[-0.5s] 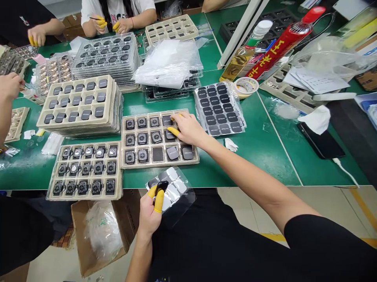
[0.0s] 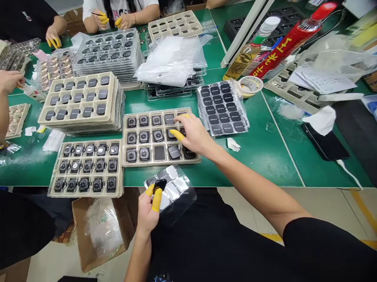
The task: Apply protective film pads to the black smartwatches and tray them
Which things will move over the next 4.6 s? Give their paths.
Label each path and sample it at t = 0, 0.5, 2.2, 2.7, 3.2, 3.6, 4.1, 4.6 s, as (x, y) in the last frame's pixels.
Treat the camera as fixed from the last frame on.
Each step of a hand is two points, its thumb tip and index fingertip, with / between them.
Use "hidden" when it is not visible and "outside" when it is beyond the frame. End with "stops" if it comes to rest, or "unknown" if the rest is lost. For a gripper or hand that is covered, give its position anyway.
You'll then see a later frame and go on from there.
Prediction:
black smartwatch: (160, 186) (171, 186) (177, 190) (177, 187) (181, 186) (179, 191) (174, 193) (174, 191)
clear film pad backing sheet: (173, 192) (168, 184) (180, 180) (183, 179) (187, 178) (183, 182) (181, 180) (181, 179)
small white wiping cloth: (233, 145) (233, 145) (233, 145) (233, 145) (207, 171) (177, 196) (173, 193) (171, 185)
left hand: (160, 190)/(164, 186) (174, 196)/(172, 184) (184, 200)/(173, 180) (186, 199)/(173, 178) (189, 204)/(178, 177) (185, 209)/(179, 183) (184, 212)/(180, 185) (185, 208)/(178, 181)
right hand: (172, 132)/(171, 125) (171, 183)/(168, 182) (300, 96)/(301, 100) (243, 136)/(243, 135) (215, 172)/(207, 167) (187, 201)/(174, 202) (184, 198)/(173, 200) (183, 194)/(172, 195)

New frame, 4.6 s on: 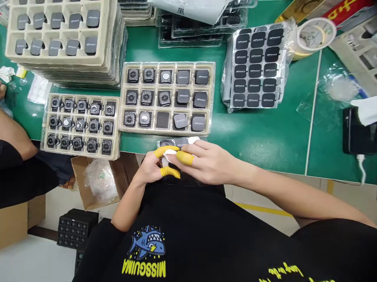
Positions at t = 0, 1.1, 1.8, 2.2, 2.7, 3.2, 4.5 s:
black smartwatch: (171, 161) (172, 158) (167, 158) (169, 157) (163, 155) (164, 157) (172, 165)
clear film pad backing sheet: (181, 150) (180, 153) (180, 155) (179, 151) (177, 151) (174, 149) (184, 160)
small white wiping cloth: (170, 154) (171, 163) (177, 153) (172, 163) (200, 141) (176, 144) (274, 119)
black protective film pad: (181, 142) (178, 144) (174, 138) (175, 141) (167, 136) (165, 137) (183, 146)
black protective film pad: (167, 143) (163, 143) (157, 140) (159, 141) (150, 140) (150, 141) (167, 147)
left hand: (180, 178)/(178, 151) (173, 178)/(173, 150) (169, 180)/(168, 146) (174, 179)/(171, 148) (169, 178)/(163, 144) (169, 179)/(162, 146) (175, 186)/(172, 153)
right hand: (182, 165)/(169, 164) (181, 169)/(172, 170) (192, 156)/(172, 155) (182, 169)/(171, 170) (210, 147)/(186, 143) (194, 147)/(176, 146) (184, 146)/(183, 144)

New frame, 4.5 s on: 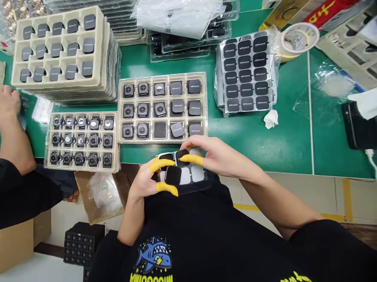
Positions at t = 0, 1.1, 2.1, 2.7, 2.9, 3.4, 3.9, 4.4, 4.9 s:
black smartwatch: (173, 175) (171, 176) (158, 175) (167, 172) stops
clear film pad backing sheet: (184, 170) (182, 180) (175, 180) (184, 175) (182, 175) stops
black protective film pad: (182, 156) (178, 161) (177, 172) (167, 174) stops
black protective film pad: (166, 157) (163, 159) (154, 159) hidden hidden hidden hidden hidden hidden
left hand: (177, 198)/(172, 163) (178, 199)/(170, 164) (161, 199)/(158, 164) (172, 194)/(169, 159) stops
right hand: (182, 156)/(182, 154) (178, 164)/(172, 154) (186, 173)/(185, 177) (171, 163)/(175, 169) (168, 165)/(172, 171) (169, 164)/(169, 169) (167, 164)/(169, 169) (166, 163)/(169, 170) (165, 166)/(169, 170)

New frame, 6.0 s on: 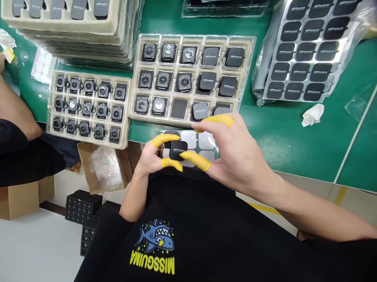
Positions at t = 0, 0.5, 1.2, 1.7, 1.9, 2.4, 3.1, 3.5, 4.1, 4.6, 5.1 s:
black smartwatch: (178, 150) (177, 153) (176, 106) stops
black smartwatch: (184, 82) (184, 82) (184, 82) (184, 82) (182, 80) (184, 147) (190, 158) (187, 155) (183, 149) (184, 147) (203, 145)
clear film pad backing sheet: (191, 153) (191, 164) (160, 152) (173, 151) (174, 148) (184, 138) (190, 145) (189, 150) (194, 148) (193, 144) (215, 144)
small white wiping cloth: (313, 115) (313, 115) (313, 115) (313, 115) (313, 115) (313, 115) (313, 115) (313, 115) (313, 115) (313, 115) (328, 100)
black protective film pad: (178, 150) (177, 153) (176, 106) stops
black protective film pad: (171, 135) (157, 138) (141, 141) (159, 142) (161, 143) (173, 141) (179, 139) (179, 137) (179, 132) (179, 129) (197, 125)
left hand: (179, 174)/(178, 138) (178, 178)/(177, 142) (149, 158)/(148, 142) (160, 153)/(167, 147) (163, 152)/(173, 151) (180, 158)/(184, 143) (191, 168)/(192, 140) (191, 164)/(193, 141) (185, 154)/(180, 138) (186, 152)/(182, 136) (206, 155)/(204, 134)
right hand: (183, 149)/(185, 131) (179, 143)/(182, 149) (175, 107)/(177, 108) (178, 82)/(182, 80) (180, 86)/(183, 78) (181, 153)/(183, 145) (193, 151)/(189, 149) (194, 153)/(196, 156) outside outside (313, 110)/(307, 105)

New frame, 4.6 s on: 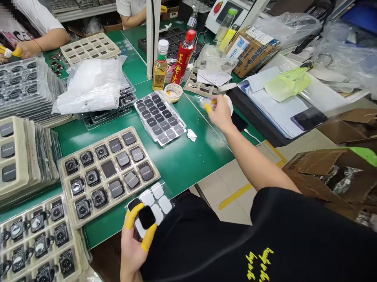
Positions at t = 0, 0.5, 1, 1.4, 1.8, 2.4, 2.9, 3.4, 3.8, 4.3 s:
black smartwatch: (146, 217) (153, 211) (151, 223) (147, 230) (145, 230) (144, 227) (139, 227) (141, 235) (143, 230) (136, 235)
clear film pad backing sheet: (153, 208) (160, 203) (159, 210) (150, 216) (148, 215) (153, 227) (151, 230) (158, 239) (156, 235) (154, 235)
small white wiping cloth: (192, 136) (190, 138) (149, 239) (142, 235) (138, 231) (142, 225) (142, 227) (137, 229) (140, 251) (144, 231)
black protective film pad: (134, 204) (140, 197) (143, 209) (140, 212) (139, 211) (134, 213) (128, 215) (127, 218) (125, 220) (123, 223)
left hand: (151, 221)/(140, 207) (159, 219)/(149, 200) (159, 238)/(152, 212) (156, 247)/(148, 215) (157, 245)/(149, 214) (156, 244)/(142, 213) (151, 242)/(136, 215) (156, 253)/(138, 220) (159, 250)/(144, 217) (151, 250)/(131, 222)
right hand: (205, 110)/(207, 104) (189, 145)/(187, 143) (161, 235)/(147, 250) (155, 239)/(145, 252) (152, 237)/(144, 243) (152, 227)/(141, 234) (153, 224)/(145, 232) (155, 221)/(134, 238) (152, 247)/(140, 260) (159, 214)/(136, 236)

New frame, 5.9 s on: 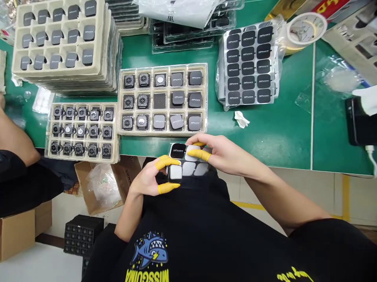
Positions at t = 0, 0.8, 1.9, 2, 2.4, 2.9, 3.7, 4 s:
black smartwatch: (175, 172) (177, 175) (168, 167) stops
clear film pad backing sheet: (190, 163) (192, 164) (184, 158) (184, 156) (184, 157) stops
black protective film pad: (178, 150) (182, 151) (202, 163) (190, 167) (172, 165) stops
left hand: (179, 188)/(181, 165) (180, 184)/(183, 166) (175, 182)/(173, 158) (177, 180)/(174, 156) stops
right hand: (187, 152)/(185, 149) (185, 152)/(183, 148) (205, 162)/(203, 165) (199, 163)/(200, 166) (175, 159)/(182, 165) stops

